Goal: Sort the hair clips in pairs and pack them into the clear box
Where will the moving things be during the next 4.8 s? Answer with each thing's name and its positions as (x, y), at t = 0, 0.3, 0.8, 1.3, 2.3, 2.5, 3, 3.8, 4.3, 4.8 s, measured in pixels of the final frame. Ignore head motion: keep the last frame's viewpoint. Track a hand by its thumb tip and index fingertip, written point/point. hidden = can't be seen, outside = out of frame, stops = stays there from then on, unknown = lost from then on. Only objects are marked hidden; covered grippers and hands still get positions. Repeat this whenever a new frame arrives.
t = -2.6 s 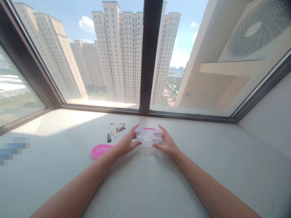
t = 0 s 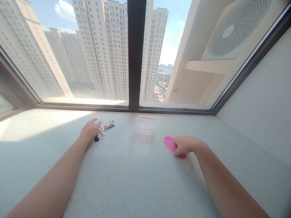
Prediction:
bunch of assorted hair clips: (105, 129) (105, 129) (107, 129) (108, 129) (115, 135) (121, 139) (127, 144) stops
left hand: (100, 122)/(99, 119) (105, 123)/(103, 120) (111, 123)/(112, 121) (109, 121)/(108, 118) (120, 132)/(124, 128) (124, 137)/(128, 133) (115, 124)/(115, 120) (118, 127)/(120, 125) (110, 121)/(110, 118) (101, 119)/(100, 116)
right hand: (179, 155)/(183, 155) (152, 150)/(162, 150) (139, 146)/(145, 153) stops

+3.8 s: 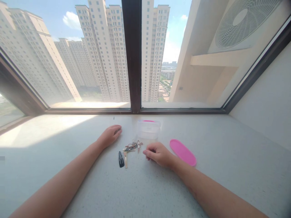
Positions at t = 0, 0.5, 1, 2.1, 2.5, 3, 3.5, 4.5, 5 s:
gold wire bow hair clip: (139, 146) (139, 146) (139, 146) (139, 146) (139, 146) (139, 146) (139, 146) (141, 151) (147, 152)
left hand: (121, 130)/(122, 128) (112, 124)/(113, 121) (104, 122)/(103, 119) (109, 134)/(107, 128) (118, 142)/(119, 138) (117, 135)/(112, 127) (126, 143)/(123, 133) (127, 140)/(130, 140) (132, 148)/(131, 149)
right hand: (144, 152)/(148, 160) (144, 152)/(148, 160) (144, 152)/(148, 160) (144, 152)/(148, 160) (143, 152)/(147, 159) (143, 151)/(147, 159) (143, 151)/(147, 158) (144, 159)/(136, 150) (148, 156)/(143, 149)

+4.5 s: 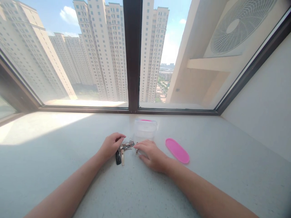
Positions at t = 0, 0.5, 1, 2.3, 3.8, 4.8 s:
gold wire bow hair clip: hidden (129, 146) (129, 141) (138, 147) (136, 147) (138, 144)
gold wire bow hair clip: (137, 149) (144, 150) (142, 145) (149, 146) (150, 147) (147, 146)
left hand: (124, 138)/(126, 138) (128, 146)/(128, 148) (129, 143)/(125, 145) (141, 148)/(142, 146) (144, 150)/(142, 150) (144, 151)/(144, 149)
right hand: (140, 157)/(133, 149) (144, 154)/(139, 147) (143, 148)/(145, 148) (150, 148)/(148, 148) (148, 155)/(145, 146) (148, 152)/(146, 149)

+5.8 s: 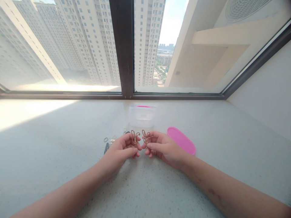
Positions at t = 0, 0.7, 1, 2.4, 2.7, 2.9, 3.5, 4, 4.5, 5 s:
left hand: (139, 151)/(141, 143) (140, 152)/(141, 146) (140, 151)/(141, 145) (139, 150)/(142, 145) (139, 150)/(141, 145) (139, 148)/(141, 145) (140, 146)/(141, 138) (139, 148)/(140, 139) (139, 147)/(142, 139) (139, 144)/(141, 139)
right hand: (146, 147)/(144, 140) (147, 148)/(144, 142) (147, 149)/(147, 145) (144, 152)/(145, 148) (142, 152)/(142, 147) (142, 151)/(142, 147) (145, 143)/(144, 140) (145, 143)/(144, 140) (146, 148)/(144, 141) (147, 147)/(141, 142)

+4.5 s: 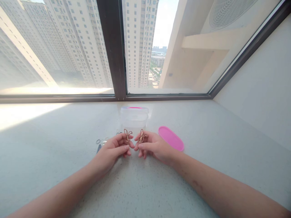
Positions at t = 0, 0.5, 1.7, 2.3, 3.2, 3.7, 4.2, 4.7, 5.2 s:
gold wire bow hair clip: (127, 136) (127, 135) (129, 137) (129, 137) (128, 138) (129, 139) (130, 140) (128, 138) (131, 145)
gold wire bow hair clip: (142, 136) (141, 136) (139, 138) (139, 138) (138, 145) (138, 145) (138, 145) (138, 143) (140, 141)
left hand: (131, 147)/(134, 139) (131, 144)/(133, 139) (134, 144)/(134, 142) (133, 143)/(133, 141) (127, 144)/(132, 144) (128, 146)/(134, 144) (129, 146)/(133, 147) (131, 144)/(132, 139) (130, 148)/(133, 148)
right hand: (138, 148)/(136, 141) (138, 146)/(134, 141) (135, 149)/(133, 148) (135, 149)/(134, 148) (140, 148)/(136, 154) (140, 149)/(136, 154) (140, 148)/(136, 154) (138, 151)/(135, 154) (138, 151)/(135, 149)

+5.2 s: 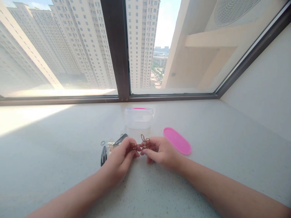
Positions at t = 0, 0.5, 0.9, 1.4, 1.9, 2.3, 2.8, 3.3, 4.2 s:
gold wire bow hair clip: (135, 147) (139, 156) (141, 152) (140, 154) (139, 152) (139, 151) (139, 152) (139, 147) (134, 140)
gold wire bow hair clip: (145, 142) (145, 145) (146, 141) (144, 148) (142, 145) (143, 141) (146, 139) (146, 138) (147, 137)
left hand: (135, 149)/(138, 149) (132, 150)/(138, 153) (135, 151)/(140, 150) (132, 151)/(137, 153) (131, 151)/(136, 151) (131, 151)/(135, 150) (130, 150)/(131, 152) (136, 150)/(136, 151) (133, 144)/(130, 146)
right hand: (143, 153)/(140, 151) (142, 152)/(140, 150) (145, 146)/(139, 146) (147, 146)/(140, 145) (145, 150)/(144, 149) (146, 149)/(147, 150) (148, 147)/(151, 150) (148, 147)/(152, 150) (150, 145)/(156, 148)

